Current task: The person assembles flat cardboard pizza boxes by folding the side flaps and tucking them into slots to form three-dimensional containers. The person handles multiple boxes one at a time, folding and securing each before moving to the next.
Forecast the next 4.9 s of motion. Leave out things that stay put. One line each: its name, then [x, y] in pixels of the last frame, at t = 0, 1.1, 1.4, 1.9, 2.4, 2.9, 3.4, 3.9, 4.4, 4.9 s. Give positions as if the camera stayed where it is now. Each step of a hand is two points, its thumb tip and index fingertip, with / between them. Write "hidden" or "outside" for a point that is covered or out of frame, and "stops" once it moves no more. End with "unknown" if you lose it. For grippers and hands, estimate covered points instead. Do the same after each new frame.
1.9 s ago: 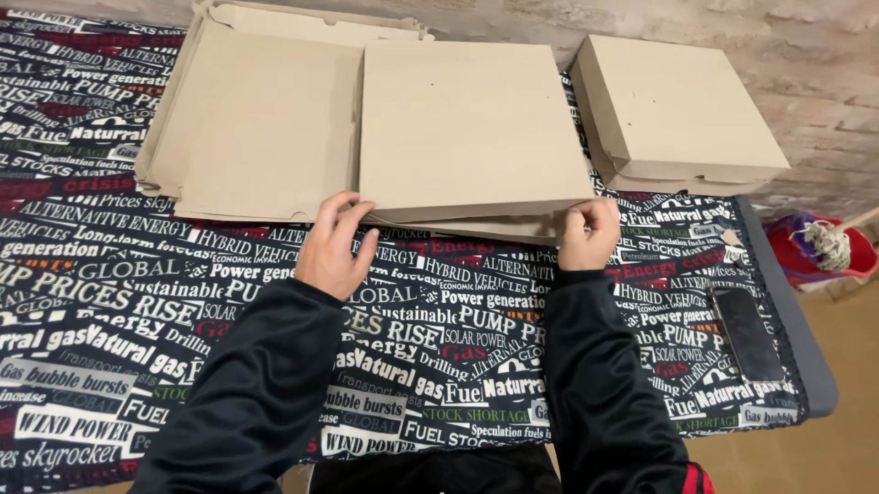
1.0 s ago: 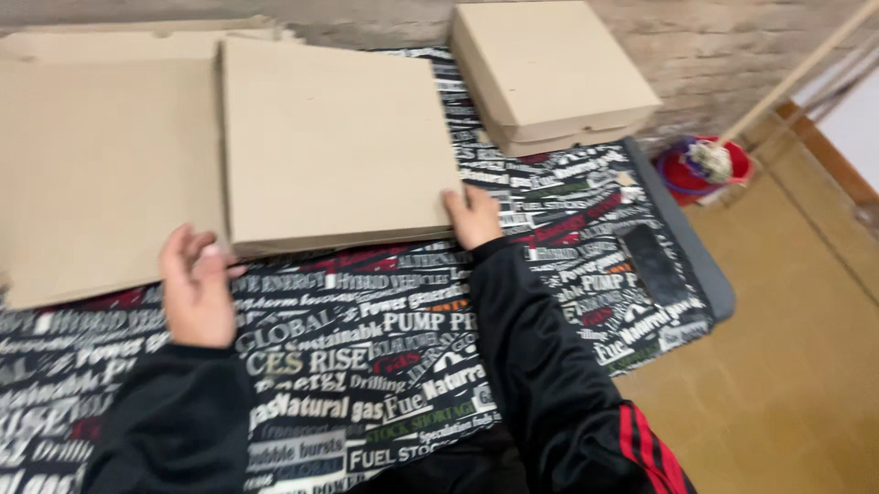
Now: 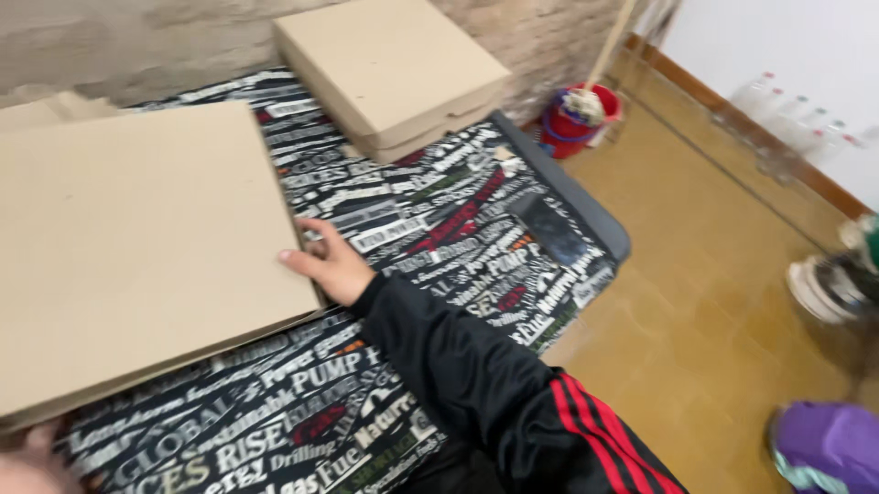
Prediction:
folded cardboard pizza box: [137, 254] [102, 298] [99, 303] [87, 313] [82, 315] [79, 317] [76, 311] [71, 309] [82, 306] [96, 306]
left hand: [70, 449]/[55, 406] outside outside outside outside outside outside outside outside outside
right hand: [287, 257]/[294, 224] [350, 184]/[333, 179] [348, 189]/[334, 191] [353, 188]/[319, 191] [331, 203]/[309, 210] [326, 210]/[311, 202] [310, 227]/[309, 207] [322, 210]/[307, 203] [328, 207]/[321, 218] [335, 221]/[338, 228]

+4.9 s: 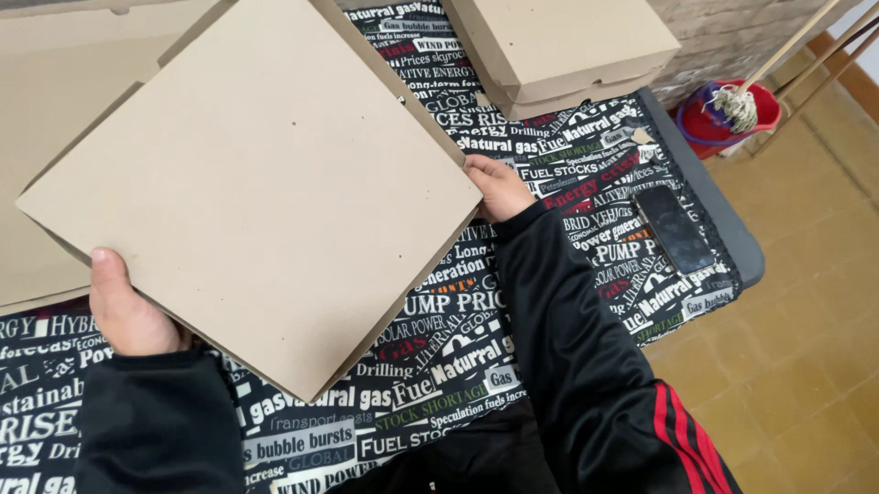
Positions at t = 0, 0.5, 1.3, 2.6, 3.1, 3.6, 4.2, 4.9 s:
folded cardboard pizza box: [261, 189] [261, 193] [253, 189] [222, 169] [227, 173] [295, 219] [334, 226] [375, 145]
left hand: [99, 254]/[115, 213] [97, 256]/[117, 220] [136, 256]/[108, 224] [55, 256]/[72, 211] [61, 253]/[75, 206] [132, 244]/[143, 229] [192, 249]/[168, 225] [187, 267]/[181, 221]
right hand: [462, 168]/[464, 175] [454, 179]/[438, 166] [454, 170]/[438, 161] [477, 194]/[456, 154] [462, 182]/[456, 174] [471, 224]/[452, 164] [585, 154]/[490, 141] [487, 227]/[484, 202]

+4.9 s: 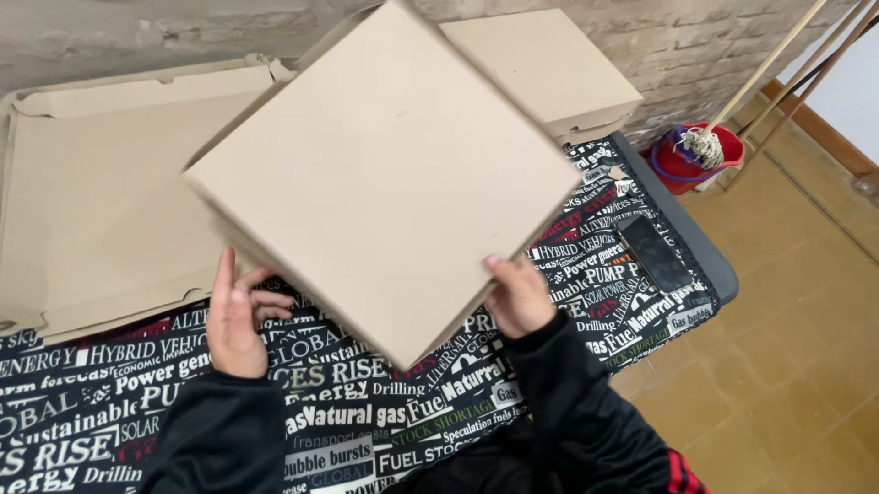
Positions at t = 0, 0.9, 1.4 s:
folded cardboard pizza box: [387, 185] [561, 101] [547, 75]
left hand: [231, 290]/[223, 252] [297, 294]/[308, 285] [300, 294]/[311, 286]
right hand: [486, 251]/[483, 231] [601, 158]/[604, 132] [566, 145]/[580, 106]

